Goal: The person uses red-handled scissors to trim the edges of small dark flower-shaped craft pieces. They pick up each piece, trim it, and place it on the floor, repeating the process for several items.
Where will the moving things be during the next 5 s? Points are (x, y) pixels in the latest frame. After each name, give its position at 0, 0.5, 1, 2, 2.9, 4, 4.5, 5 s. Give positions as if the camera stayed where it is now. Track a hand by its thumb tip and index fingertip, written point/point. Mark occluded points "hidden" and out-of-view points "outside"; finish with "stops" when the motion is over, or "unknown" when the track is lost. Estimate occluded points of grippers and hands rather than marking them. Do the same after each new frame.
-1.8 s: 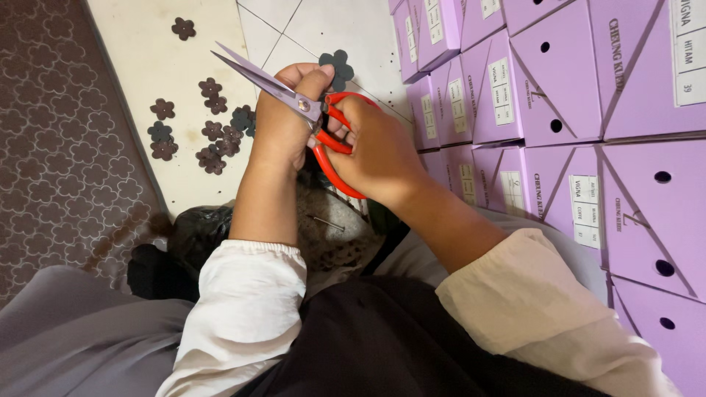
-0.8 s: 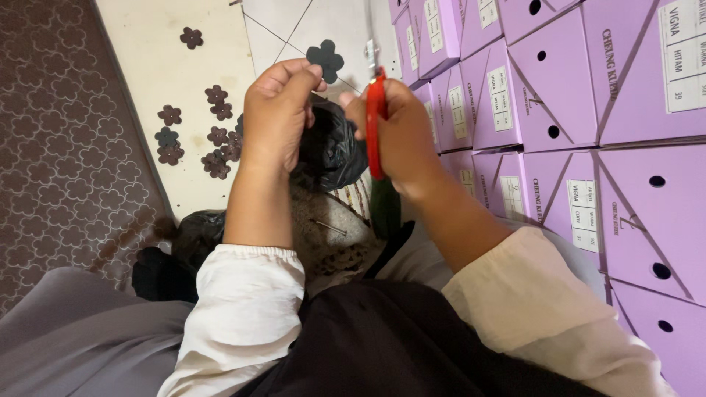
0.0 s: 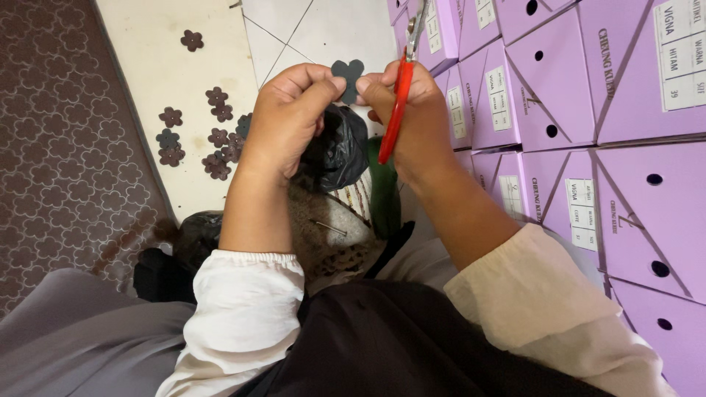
red-handled scissors: (406, 66) (405, 64) (363, 71) (390, 62) (395, 58) outside outside outside
dark flower-shaped piece: (347, 79) (343, 96) (281, 1) (335, 25) (346, 24) (374, 36) (363, 7) (374, 28)
left hand: (335, 79)/(338, 82) (336, 97)/(340, 98) (279, 20)/(285, 22) (324, 32)/(328, 34) (333, 34)/(337, 34) (352, 35)/(357, 43) (361, 26)/(356, 10) (369, 38)/(372, 35)
right hand: (366, 84)/(385, 79) (362, 91)/(380, 91) (348, 108)/(386, 69) (363, 93)/(406, 68) (365, 90)/(415, 68) (398, 16)/(412, 18) outside/(418, 27) (399, 26)/(420, 15)

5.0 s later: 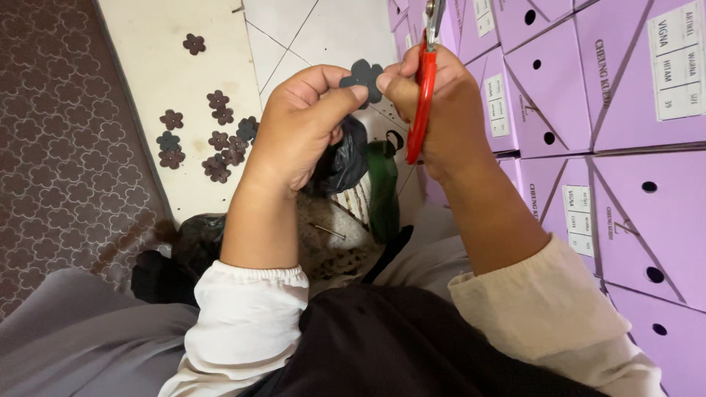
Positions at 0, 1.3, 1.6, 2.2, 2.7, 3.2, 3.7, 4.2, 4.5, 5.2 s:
red-handled scissors: (428, 57) (384, 68) (417, 57) (438, 50) (403, 44) (503, 87) (383, 22) (482, 27) (505, 19) (496, 25)
dark flower-shaped piece: (363, 83) (321, 41) (343, 41) (361, 76) (325, 57) hidden hidden hidden hidden hidden
dark flower-shaped piece: hidden hidden hidden hidden hidden hidden (312, 83) (380, 68) (390, 60) (391, 50)
left hand: (358, 92)/(361, 88) (307, 48)/(318, 38) (325, 51)/(333, 43) (336, 77)/(341, 73) (311, 59)/(306, 54) (279, 104)/(278, 111) (299, 72)/outside (361, 60)/(372, 8) (369, 56)/(370, 35) (370, 75)/(367, 52)
right hand: (386, 82)/(405, 73) (363, 94)/(406, 84) (386, 57)/(399, 85) (383, 83)/(399, 74) (368, 61)/(381, 49) (459, 57)/(463, 59) (342, 61)/(363, 42) (411, 62)/(440, 46) (429, 51)/(457, 37) (423, 60)/(453, 39)

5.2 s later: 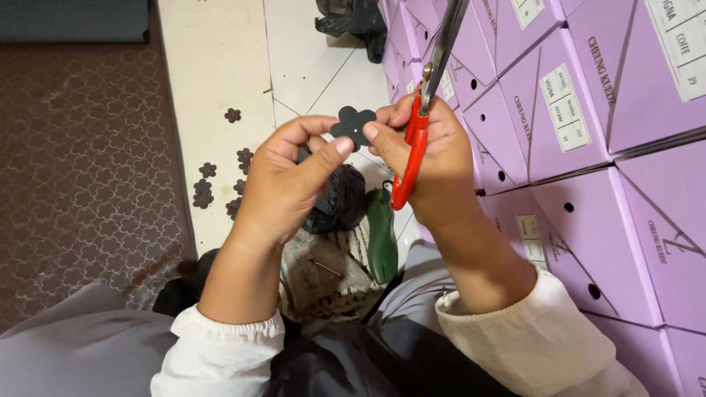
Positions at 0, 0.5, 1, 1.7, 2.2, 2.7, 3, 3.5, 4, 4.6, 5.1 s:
red-handled scissors: (422, 108) (430, 100) (360, 132) (368, 127) (364, 126) (391, 116) (418, 114) (396, 120) (425, 110) (441, 108) (466, 121)
dark flower-shaped piece: (353, 127) (360, 125) (307, 92) (316, 98) (308, 97) (318, 97) (334, 117) hidden hidden hidden hidden
dark flower-shaped piece: hidden hidden hidden hidden hidden hidden hidden (310, 174) (362, 139) (333, 155) hidden
left hand: (340, 144)/(341, 128) (353, 147)/(356, 135) (294, 109)/(299, 113) (295, 116)/(298, 123) (293, 115)/(300, 115) (300, 111)/(307, 111) (315, 123)/(320, 125) (311, 150)/(325, 156) (357, 151)/(354, 99) (327, 161)/(328, 150) (254, 210)/(215, 192)
right hand: (374, 132)/(395, 118) (380, 130)/(399, 125) (341, 169)/(376, 123) (347, 159)/(384, 118) (342, 159)/(380, 120) (361, 126)/(379, 137) (393, 105)/(401, 137) (370, 127)/(384, 145) (386, 138)/(402, 126) (401, 124)/(417, 125) (431, 139)/(439, 145)

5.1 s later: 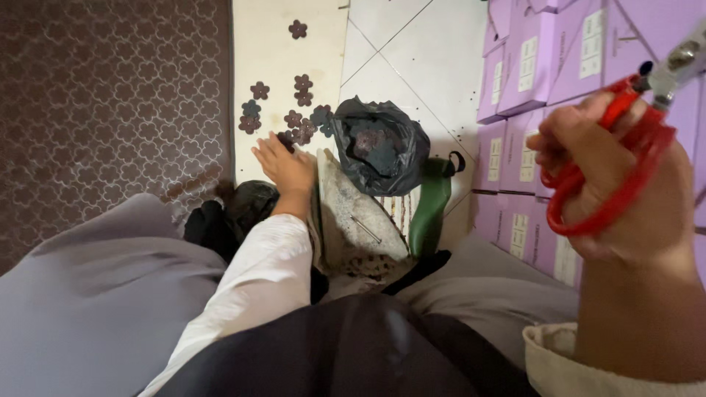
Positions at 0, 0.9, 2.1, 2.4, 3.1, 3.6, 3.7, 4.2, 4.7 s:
red-handled scissors: (640, 110) (606, 129) (525, 108) (474, 92) (557, 76) (504, 96) (488, 97) (459, 94) (482, 95)
bunch of dark flower-shaped pieces: (298, 129) (310, 126) (293, 105) (353, 77) (423, 141) (411, 151) (372, 133) (359, 121) (406, 116)
dark flower-shaped piece: hidden hidden hidden hidden (461, 94) (430, 120) (427, 126) hidden hidden
left hand: (298, 144)/(262, 116) (336, 140)/(329, 111) (285, 72)/(287, 60) (338, 41)/(338, 30) (406, 50)/(408, 84) (408, 72)/(408, 96) (358, 55)/(372, 71) (340, 52)/(351, 70) (401, 55)/(411, 74)
right hand: (571, 122)/(579, 132) (541, 156)/(551, 149) (476, 128)/(490, 126) (431, 120)/(445, 113) (485, 98)/(509, 92) (454, 125)/(469, 117) (445, 128)/(456, 118) (427, 112)/(436, 105) (428, 121)/(452, 115)

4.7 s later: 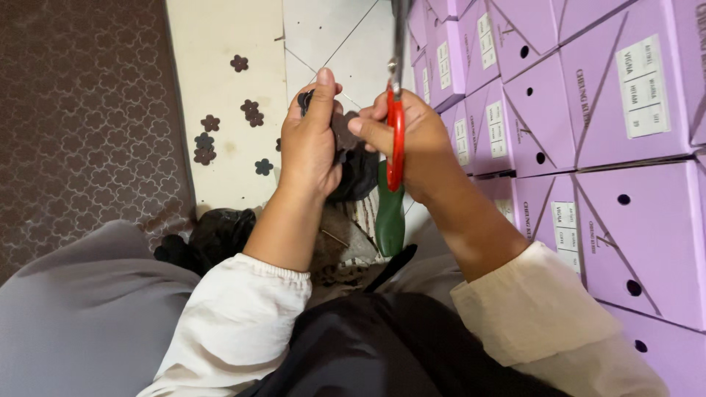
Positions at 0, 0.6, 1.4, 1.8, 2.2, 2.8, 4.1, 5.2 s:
red-handled scissors: (395, 96) (441, 75) (429, 89) (459, 70) (455, 73) (441, 76) (452, 75) (456, 81)
bunch of dark flower-shaped pieces: (325, 119) (354, 117) (335, 112) (329, 109) (330, 108) (327, 107) (337, 134) (311, 99)
dark flower-shaped piece: (347, 130) (385, 93) (381, 98) (391, 86) (388, 87) (377, 99) (380, 100) (389, 86)
left hand: (320, 72)/(335, 88) (385, 118)/(379, 87) (372, 106)/(373, 102) (361, 104)/(358, 99) (368, 107)/(360, 96) (365, 107)/(361, 96) (359, 116)/(364, 108) (347, 93)/(343, 87)
right hand: (355, 124)/(375, 116) (399, 91)/(417, 87) (395, 105)/(415, 91) (410, 86)/(431, 81) (409, 87)/(430, 82) (395, 92)/(419, 91) (408, 96)/(423, 95) (405, 98)/(430, 88)

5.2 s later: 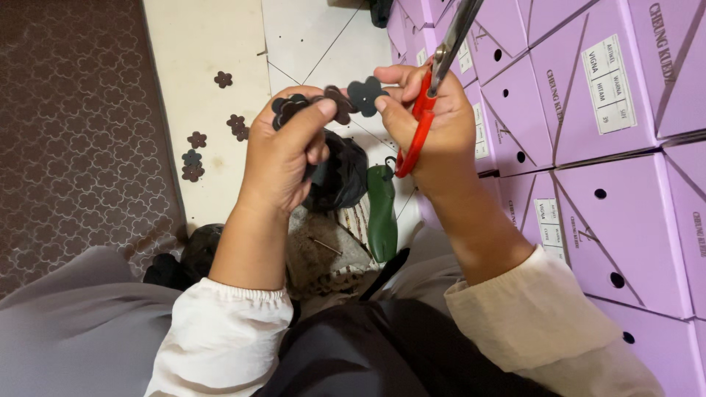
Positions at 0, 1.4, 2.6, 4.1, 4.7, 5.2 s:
red-handled scissors: (431, 88) (422, 90) (408, 102) (442, 82) (437, 79) (427, 86)
bunch of dark flower-shaped pieces: (291, 112) (286, 109) (311, 178) (318, 131) stops
dark flower-shaped piece: (367, 96) (355, 104) hidden hidden hidden hidden
left hand: (327, 104)/(323, 98) (315, 100)/(317, 98) (332, 149)/(350, 143) (350, 112)/(352, 113) (352, 109)/(350, 111) (348, 107)/(352, 99)
right hand: (384, 106)/(407, 96) (375, 105)/(398, 97) (376, 121)/(391, 111) (394, 104)/(417, 90) (385, 112)/(407, 95) (377, 111)/(401, 98)

